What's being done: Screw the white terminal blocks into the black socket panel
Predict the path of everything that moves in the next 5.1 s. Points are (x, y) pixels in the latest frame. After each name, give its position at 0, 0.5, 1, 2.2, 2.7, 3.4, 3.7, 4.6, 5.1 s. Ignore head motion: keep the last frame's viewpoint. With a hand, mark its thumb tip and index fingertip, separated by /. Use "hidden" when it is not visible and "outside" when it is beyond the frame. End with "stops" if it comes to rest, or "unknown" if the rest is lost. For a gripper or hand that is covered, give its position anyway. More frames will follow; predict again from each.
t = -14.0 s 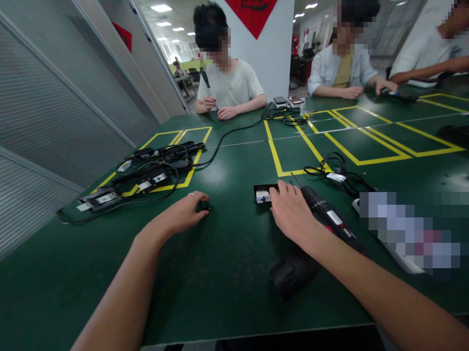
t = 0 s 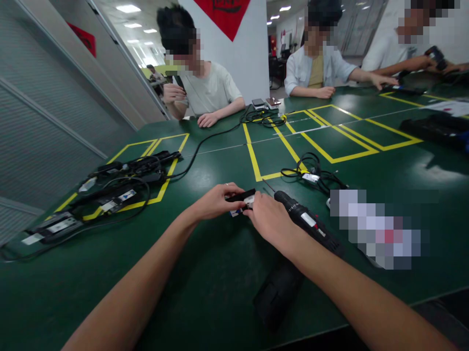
black cordless drill: (300, 237) (300, 237) (300, 237) (300, 237) (300, 237) (300, 237) (300, 237) (300, 226) (303, 223)
left hand: (246, 204)/(250, 197) (246, 206)/(253, 193) (247, 207)/(253, 194) (241, 202)/(251, 193) (237, 199)/(247, 191) stops
right hand: (246, 210)/(251, 200) (245, 210)/(252, 197) (251, 217)/(253, 188) (253, 218)/(254, 187) (257, 216)/(252, 189) unknown

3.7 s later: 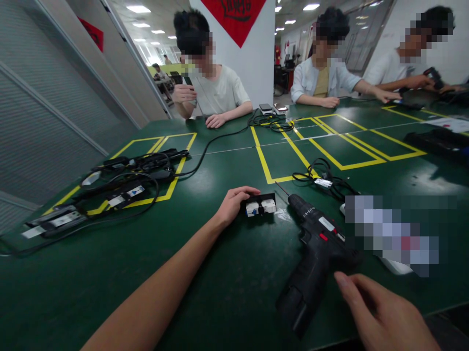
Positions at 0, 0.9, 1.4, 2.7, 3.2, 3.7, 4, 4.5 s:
black cordless drill: (320, 245) (318, 229) (320, 226) (398, 266) (409, 280) (407, 277) (406, 275) (375, 278)
right hand: (340, 278)/(340, 302) (311, 234)/(321, 244) (320, 236)/(332, 232) (345, 307)/(353, 269) (354, 303)/(366, 278) unknown

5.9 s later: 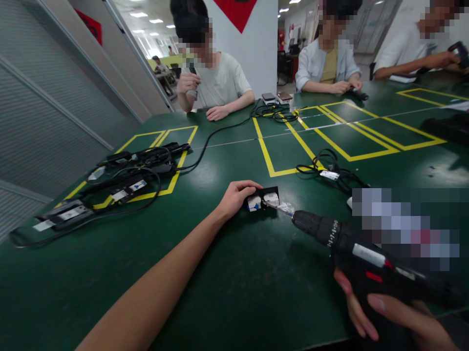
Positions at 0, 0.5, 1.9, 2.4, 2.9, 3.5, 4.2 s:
right hand: (372, 293)/(346, 285) (369, 290)/(344, 279) (375, 294)/(350, 294) (379, 294)/(351, 294) (369, 293)/(345, 290) (372, 293)/(351, 293) (371, 292)/(345, 287)

